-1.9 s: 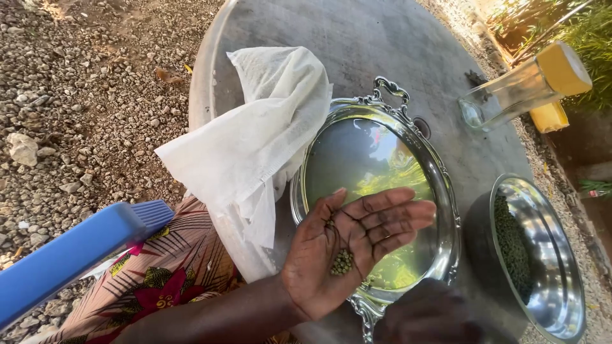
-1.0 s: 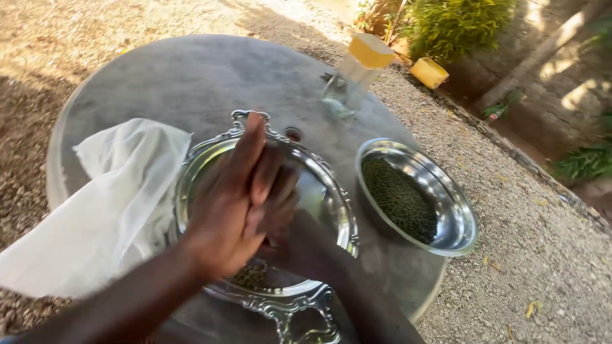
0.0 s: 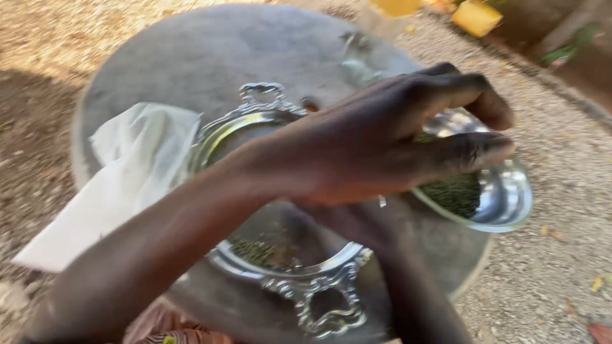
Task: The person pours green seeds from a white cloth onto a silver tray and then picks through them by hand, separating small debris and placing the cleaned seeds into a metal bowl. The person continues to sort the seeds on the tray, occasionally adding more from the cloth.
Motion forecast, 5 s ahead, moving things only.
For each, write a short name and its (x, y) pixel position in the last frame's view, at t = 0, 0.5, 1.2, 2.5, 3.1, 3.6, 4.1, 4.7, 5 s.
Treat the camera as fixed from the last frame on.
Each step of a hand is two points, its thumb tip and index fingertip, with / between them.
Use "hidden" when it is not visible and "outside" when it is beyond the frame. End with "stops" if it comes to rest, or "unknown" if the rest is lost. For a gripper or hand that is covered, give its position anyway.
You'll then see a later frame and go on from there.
handful of green seeds: hidden (239, 251) hidden (236, 233) (221, 240) (218, 243) (224, 243) (216, 242) (212, 235)
left hand: (479, 168)/(479, 148) (146, 178)/(163, 167) (151, 181)/(166, 173) (203, 196)/(244, 171) (177, 194)/(228, 163) (176, 198)/(223, 163) (185, 197)/(234, 163) (171, 198)/(226, 164) (177, 197)/(224, 167)
right hand: (288, 195)/(296, 196) (254, 255)/(256, 254) (245, 269)/(207, 257) (201, 235)/(183, 229) (204, 243)/(202, 235) (203, 238)/(205, 232) (212, 250)/(211, 255) (211, 245)/(203, 243) (205, 261)/(189, 263)

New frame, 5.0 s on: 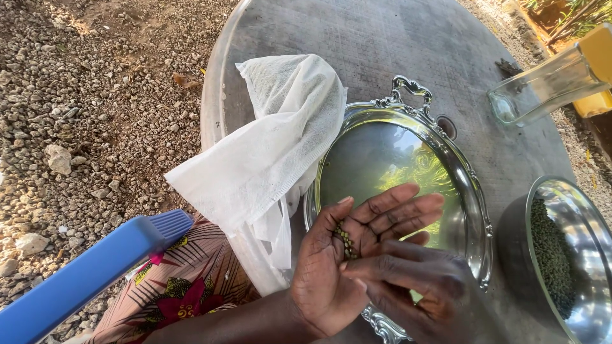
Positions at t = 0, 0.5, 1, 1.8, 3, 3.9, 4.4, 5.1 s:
handful of green seeds: (345, 244) (348, 243) (352, 255) (350, 248) (354, 267) (356, 272) (351, 257) (341, 247)
left hand: (353, 199)/(416, 192) (354, 201)/(419, 196) (351, 203)/(419, 194) (356, 204)/(421, 198) (351, 200)/(424, 202) (355, 199)/(423, 200) (348, 191)/(404, 183) (333, 180)/(386, 169)
right hand: (362, 286)/(342, 278) (355, 284)/(347, 272) (368, 278)/(367, 278) (357, 278)/(355, 283) (364, 269)/(358, 259) (365, 261)/(362, 254) (395, 280)/(392, 282) (365, 286)/(363, 282)

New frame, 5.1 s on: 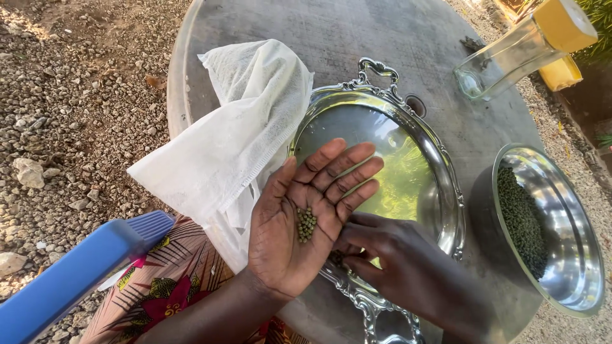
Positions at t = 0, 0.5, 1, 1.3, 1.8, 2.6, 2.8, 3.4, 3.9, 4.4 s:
handful of green seeds: (306, 225) (296, 217) (295, 218) (293, 219) (292, 220) (293, 222) (294, 223) (296, 225) (304, 228) (295, 219)
left hand: (293, 161)/(343, 145) (282, 155)/(330, 139) (282, 157)/(327, 141) (279, 156)/(324, 144) (280, 159)/(325, 148) (282, 162)/(326, 155) (282, 162)/(326, 157) (288, 165)/(329, 145) (300, 166)/(354, 148) (289, 158)/(343, 138)
right hand: (338, 263)/(337, 260) (320, 272)/(329, 265) (346, 227)/(337, 227) (325, 248)/(323, 252) (315, 268)/(315, 257) (321, 264)/(320, 252) (328, 256)/(329, 245) (343, 247)/(340, 241) (373, 209)/(369, 206) (344, 256)/(341, 254)

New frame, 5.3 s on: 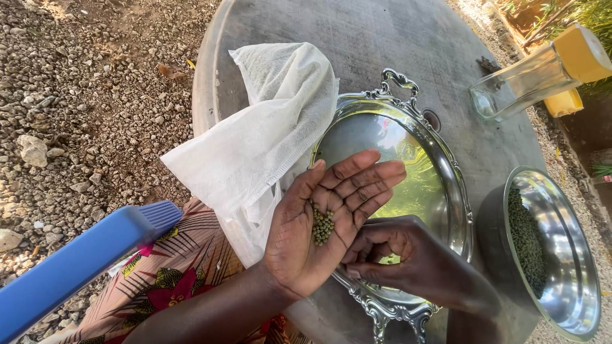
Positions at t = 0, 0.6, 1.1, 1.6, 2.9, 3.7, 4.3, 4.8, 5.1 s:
handful of green seeds: (321, 225) (322, 227) (324, 229) (308, 214) (307, 213) (300, 208) (301, 205) (301, 202) (314, 206)
left hand: (321, 166)/(377, 158) (321, 166)/(376, 158) (327, 169)/(383, 157) (304, 154)/(357, 138) (299, 154)/(349, 137) (292, 151)/(338, 133) (290, 146)/(334, 132) (293, 149)/(337, 137) (305, 153)/(351, 144)
right hand: (343, 272)/(346, 270) (360, 273)/(359, 268) (376, 228)/(373, 215) (360, 229)/(351, 214) (411, 187)/(410, 196) (362, 165)/(369, 166) (342, 152)/(333, 140) (417, 199)/(423, 201) (420, 237)/(415, 234)

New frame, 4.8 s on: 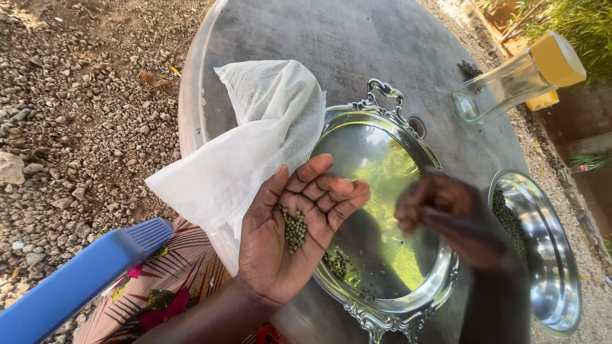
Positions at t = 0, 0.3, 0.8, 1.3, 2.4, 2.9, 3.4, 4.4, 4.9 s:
handful of green seeds: (294, 229) (307, 232) (317, 231) (303, 235) (297, 239) (304, 242) (340, 265) (337, 246) (307, 223)
left hand: (283, 174)/(327, 162) (296, 178)/(341, 169) (304, 177)/(348, 170) (294, 179)/(340, 172) (291, 180)/(339, 180) (297, 181)/(344, 180) (342, 206)/(381, 196) (337, 189)/(390, 180) (314, 180)/(346, 149)
right hand: (407, 214)/(413, 216) (412, 248)/(407, 244) (389, 268)/(385, 266) (385, 267)/(382, 265) (386, 243)/(382, 239) (362, 264)/(354, 250) (405, 240)/(404, 237) (366, 267)/(369, 260) (340, 237)/(336, 247)

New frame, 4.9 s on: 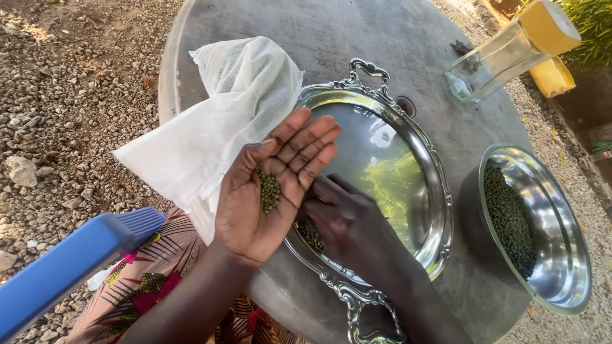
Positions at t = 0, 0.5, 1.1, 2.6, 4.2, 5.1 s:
handful of green seeds: (269, 190) (269, 197) (277, 200) (269, 205) hidden hidden
left hand: (272, 146)/(305, 115) (279, 156)/(311, 128) (286, 156)/(315, 129) (280, 159)/(314, 143) (457, 138)/(435, 188) outside
right hand: (307, 207)/(305, 217) (335, 215)/(336, 226) (332, 229)/(331, 222) (348, 208)/(332, 213) (345, 219)/(356, 210) (414, 215)/(414, 203)

